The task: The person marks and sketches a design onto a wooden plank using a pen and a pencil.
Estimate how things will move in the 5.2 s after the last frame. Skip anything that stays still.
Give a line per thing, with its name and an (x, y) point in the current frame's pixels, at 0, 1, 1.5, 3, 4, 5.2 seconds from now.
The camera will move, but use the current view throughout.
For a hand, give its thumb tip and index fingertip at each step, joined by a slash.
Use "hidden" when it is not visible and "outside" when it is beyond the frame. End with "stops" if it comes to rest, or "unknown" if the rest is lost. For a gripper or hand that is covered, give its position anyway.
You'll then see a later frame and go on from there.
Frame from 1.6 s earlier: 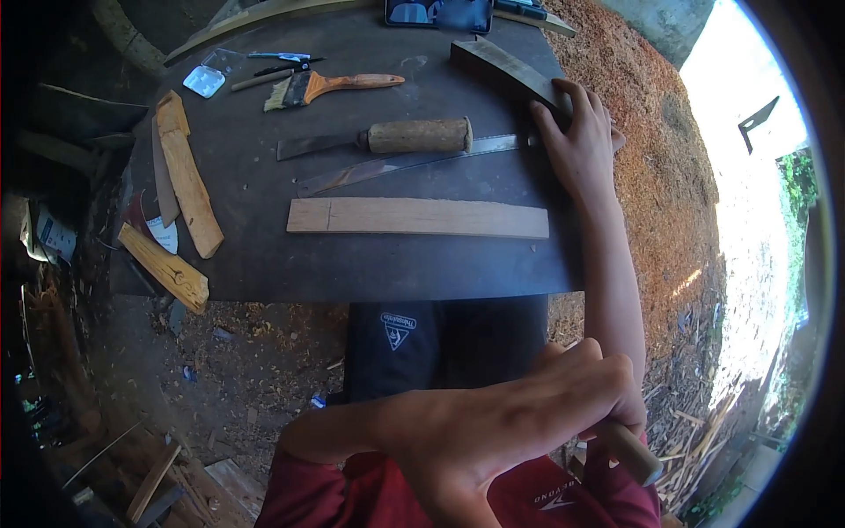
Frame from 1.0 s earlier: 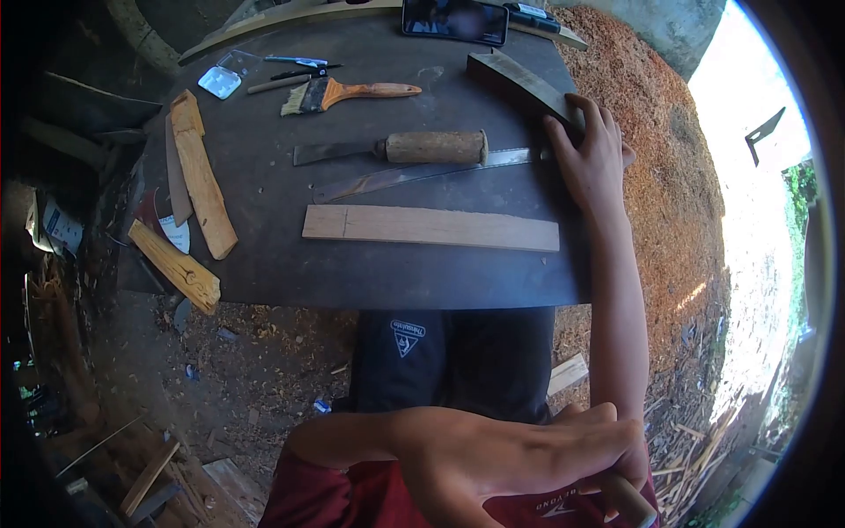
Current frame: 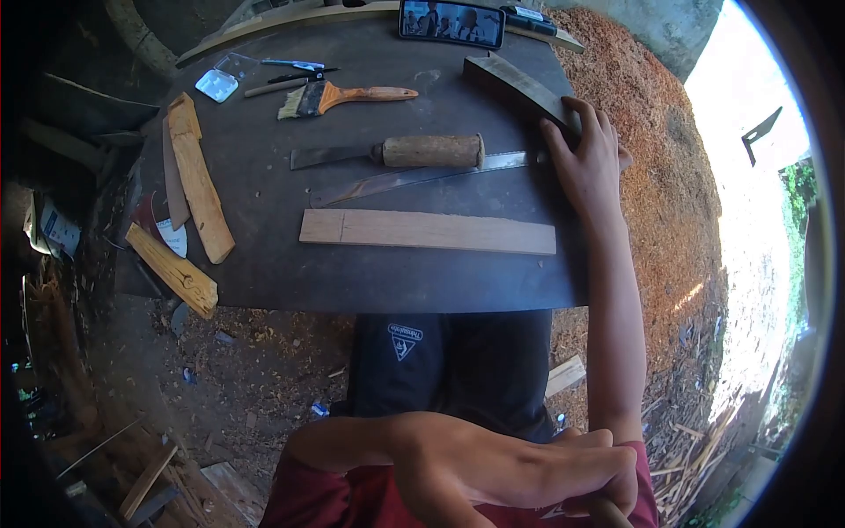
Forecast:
small chisel with pale wooden handle: (605, 512) (552, 312) (483, 258) (519, 294) (522, 301) (554, 304)
dark wooden block: (531, 99) (531, 99) (531, 99) (531, 99) (651, 90) (656, 295)
flat light wooden plank: (428, 230) (428, 230) (418, 239) (424, 252) stops
left hand: outside/(611, 526) (531, 330)/(547, 287) (487, 273)/(486, 233) (506, 294)/(517, 279) (508, 292)/(534, 265) (555, 295)/(545, 291)
right hand: (549, 124)/(570, 103) (548, 125)/(570, 103) (541, 122)/(568, 101) (545, 124)/(571, 105) (642, 101)/(635, 93) (654, 331)/(638, 286)

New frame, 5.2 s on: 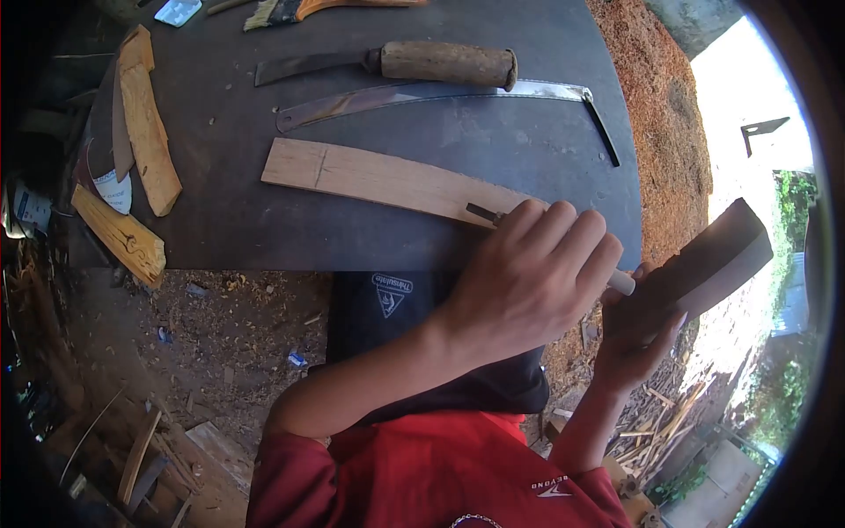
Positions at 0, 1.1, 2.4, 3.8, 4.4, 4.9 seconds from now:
small chisel with pale wooden handle: (613, 279) (619, 252) (480, 130) (391, 119) stops
dark wooden block: (692, 275) (715, 317) (605, 110) (557, 64) stops
flat light wooden plank: (429, 189) (426, 188) (446, 198) (446, 198) (446, 198) (440, 205)
blue and clear pen: outside outside outside outside (656, 238) (568, 235)
left hand: (593, 260)/(584, 255) (592, 254)/(586, 237) (512, 153)/(463, 124) outside (381, 201)/(374, 160) (347, 239)/(339, 212)
right hand: (686, 315)/(667, 258) (692, 359)/(688, 300) (621, 155)/(650, 108) (572, 158)/(603, 80) (617, 218)/(615, 195) (509, 267)/(533, 211)

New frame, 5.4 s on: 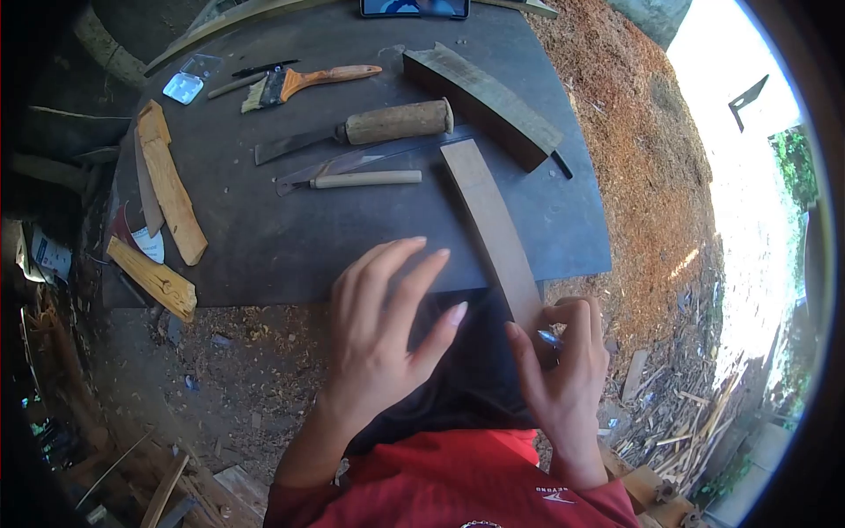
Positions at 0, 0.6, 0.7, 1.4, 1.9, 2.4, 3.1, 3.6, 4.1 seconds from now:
flat light wooden plank: (499, 240) (492, 275) (492, 273) (490, 262) (484, 235) (486, 239) stops
blue and clear pen: (553, 341) (558, 291) (583, 290) (530, 191) (483, 143) (485, 148) (494, 151) (494, 154) (487, 155)
left hand: (451, 306)/(439, 253) (492, 296)/(491, 234) (483, 289)/(488, 231) (450, 281)/(469, 219) (457, 249)/(456, 232) (449, 254)/(455, 239) (458, 252)/(458, 242) (445, 260)/(453, 231) (440, 260)/(453, 233)
right hand: (513, 330)/(553, 317) (554, 315)/(558, 259) (575, 308)/(579, 253) (522, 215)/(528, 192) (484, 199)/(499, 189) (477, 203)/(497, 194) (478, 204)/(495, 196) stops

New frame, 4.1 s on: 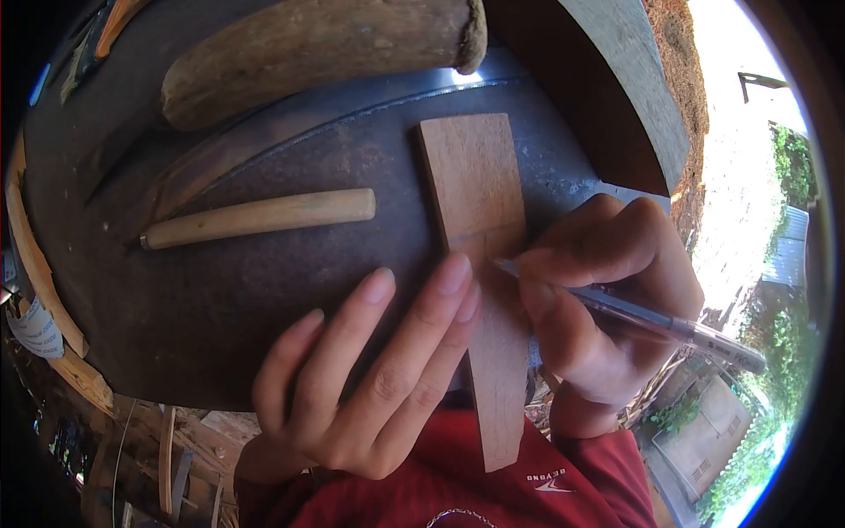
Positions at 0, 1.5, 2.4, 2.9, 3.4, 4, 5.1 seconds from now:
flat light wooden plank: (498, 290) (497, 287) (500, 290) (503, 290) (504, 289) (504, 313) (507, 341)
blue and clear pen: (636, 314) (634, 336) (636, 342) (639, 347) (634, 354) (637, 359) (626, 364)
left hand: (416, 344)/(444, 302) (438, 359)/(447, 292) (425, 351)/(448, 286) (425, 347)/(453, 287) (420, 342)/(453, 285) (414, 339)/(458, 281) (438, 363)/(462, 290)
right hand: (509, 296)/(550, 270) (523, 318)/(552, 290) (530, 330)/(555, 305) (531, 338)/(557, 308) (530, 344)/(556, 315) (595, 359)/(625, 293) (550, 353)/(572, 340)

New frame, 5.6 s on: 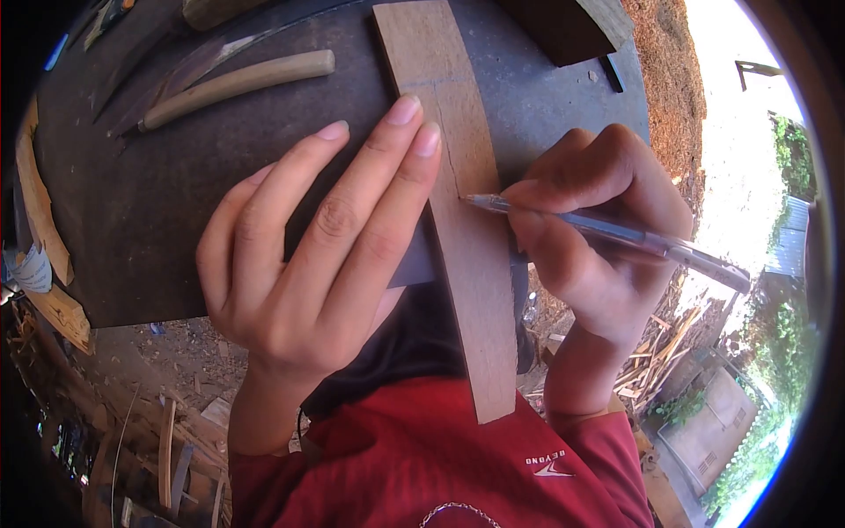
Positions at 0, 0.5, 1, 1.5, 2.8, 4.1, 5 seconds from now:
blue and clear pen: (613, 232) (616, 239) (615, 244) (614, 256) (615, 269) (607, 305) (612, 314)
left hand: (381, 231)/(412, 136) (385, 240)/(413, 135) (382, 240)/(410, 136) (377, 240)/(404, 134) (374, 243)/(405, 138) (378, 254)/(424, 147) (366, 240)/(427, 147)
right hand: (521, 225)/(543, 199) (524, 237)/(545, 212) (530, 244)/(545, 223) (531, 257)/(543, 235) (530, 270)/(545, 250) (525, 289)/(550, 277) (531, 305)/(551, 296)

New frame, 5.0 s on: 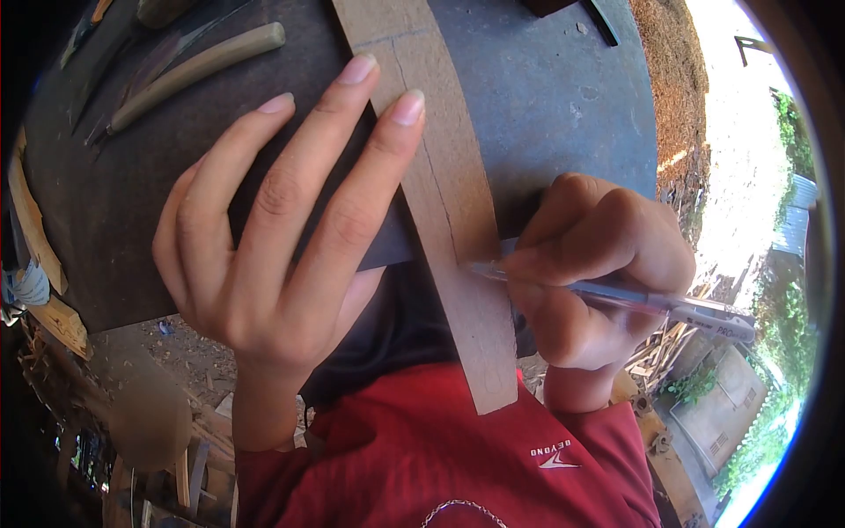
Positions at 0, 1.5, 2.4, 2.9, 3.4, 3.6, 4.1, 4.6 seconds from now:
flat light wooden plank: (442, 176) (421, 131) (420, 121) (420, 116) stops
blue and clear pen: (618, 294) (614, 309) (614, 180) (612, 200) (605, 204) (608, 213) (613, 233) (607, 237)
left hand: (332, 220)/(382, 109) (341, 215)/(362, 106) unknown
right hand: (522, 286)/(543, 273) (526, 292)/(575, 240) (497, 166)/(517, 150) (500, 193)/(518, 165) (489, 210)/(513, 184) (482, 218)/(513, 190) (497, 232)/(515, 208) (480, 247)/(515, 224)

